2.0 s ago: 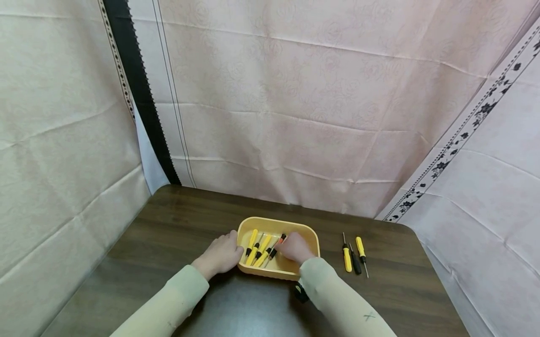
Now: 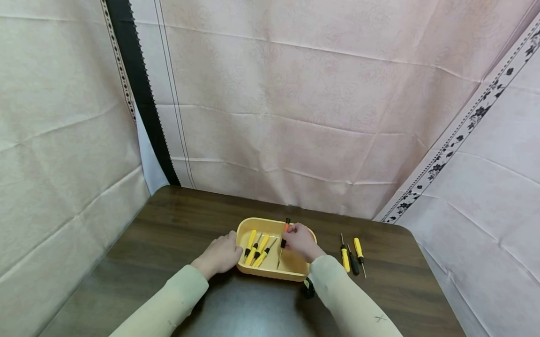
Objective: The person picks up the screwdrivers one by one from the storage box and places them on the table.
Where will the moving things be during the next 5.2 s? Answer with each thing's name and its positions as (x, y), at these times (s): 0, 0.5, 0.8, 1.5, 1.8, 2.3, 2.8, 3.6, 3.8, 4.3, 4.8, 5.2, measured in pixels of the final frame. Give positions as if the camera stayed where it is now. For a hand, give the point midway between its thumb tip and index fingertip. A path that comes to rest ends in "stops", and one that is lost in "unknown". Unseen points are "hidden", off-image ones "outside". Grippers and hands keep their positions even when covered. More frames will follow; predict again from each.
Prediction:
red and black screwdriver: (284, 240) (299, 231) (304, 231) (332, 233) (348, 235) (369, 248) (370, 255) stops
right hand: (283, 235) (297, 223) (302, 223) (331, 228) (345, 231) (366, 244) (368, 254) (364, 253) (364, 254) (365, 254) (370, 251) (361, 239)

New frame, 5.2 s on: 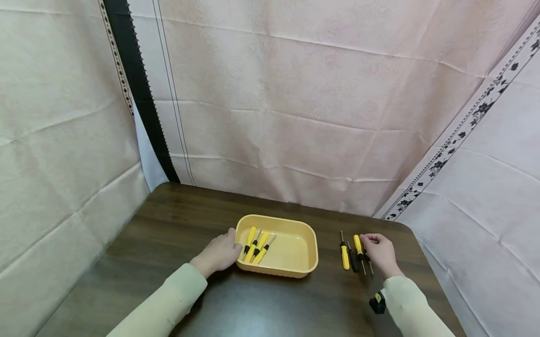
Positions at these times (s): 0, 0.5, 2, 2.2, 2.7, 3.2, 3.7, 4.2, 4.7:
yellow and black screwdriver: (265, 248) (265, 248) (265, 248) (265, 248) (265, 251) (285, 251) (286, 251) (288, 247) (320, 233)
right hand: (361, 237) (342, 228) (270, 249) (268, 253) (266, 252) (283, 256) (286, 256) (287, 247) (316, 231)

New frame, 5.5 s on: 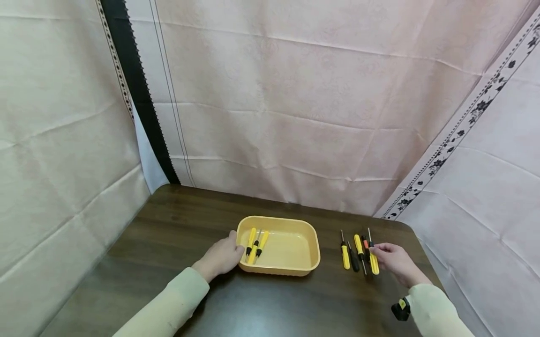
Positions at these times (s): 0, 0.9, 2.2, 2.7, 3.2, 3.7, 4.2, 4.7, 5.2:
right hand: (368, 249) (376, 257) (375, 258) (375, 259) (384, 254) (368, 237) (344, 227) (327, 225) (309, 229)

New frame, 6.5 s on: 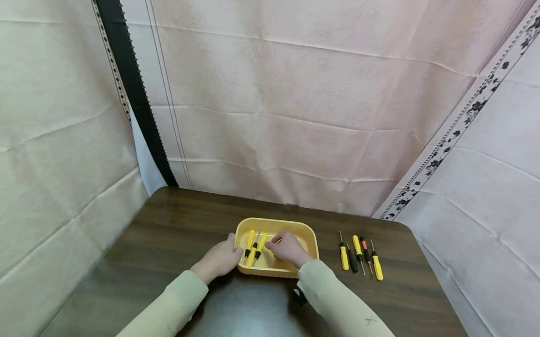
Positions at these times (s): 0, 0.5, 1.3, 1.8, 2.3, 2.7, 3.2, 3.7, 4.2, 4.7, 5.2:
yellow and black screwdriver: (260, 249) (261, 249) (267, 250) (279, 250) (281, 250) (289, 240) (309, 236) (328, 239) (364, 257) (391, 269) (385, 260)
right hand: (267, 245) (265, 248) (269, 249) (279, 248) (281, 246) (286, 232) (307, 228) (327, 231) (362, 248) (391, 262) (384, 253)

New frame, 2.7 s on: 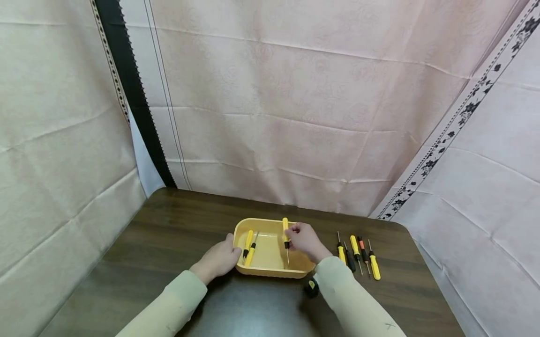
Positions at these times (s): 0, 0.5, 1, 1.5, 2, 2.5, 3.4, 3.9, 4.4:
yellow and black screwdriver: (287, 240) (306, 236) (325, 239) (360, 256) (387, 267) (381, 259) stops
right hand: (284, 232) (305, 228) (325, 231) (360, 248) (388, 261) (381, 253) stops

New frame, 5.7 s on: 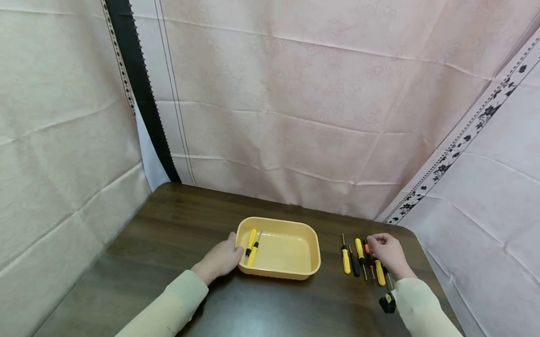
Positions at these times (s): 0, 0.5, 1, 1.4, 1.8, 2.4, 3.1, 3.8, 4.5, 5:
yellow and black screwdriver: (254, 249) (254, 249) (254, 249) (254, 249) (254, 249) (254, 249) (254, 249) (254, 250) (270, 248) (270, 249)
right hand: (367, 237) (360, 235) (346, 227) (327, 224) (313, 228) (283, 239) (258, 255) (256, 259) (274, 255) (271, 255)

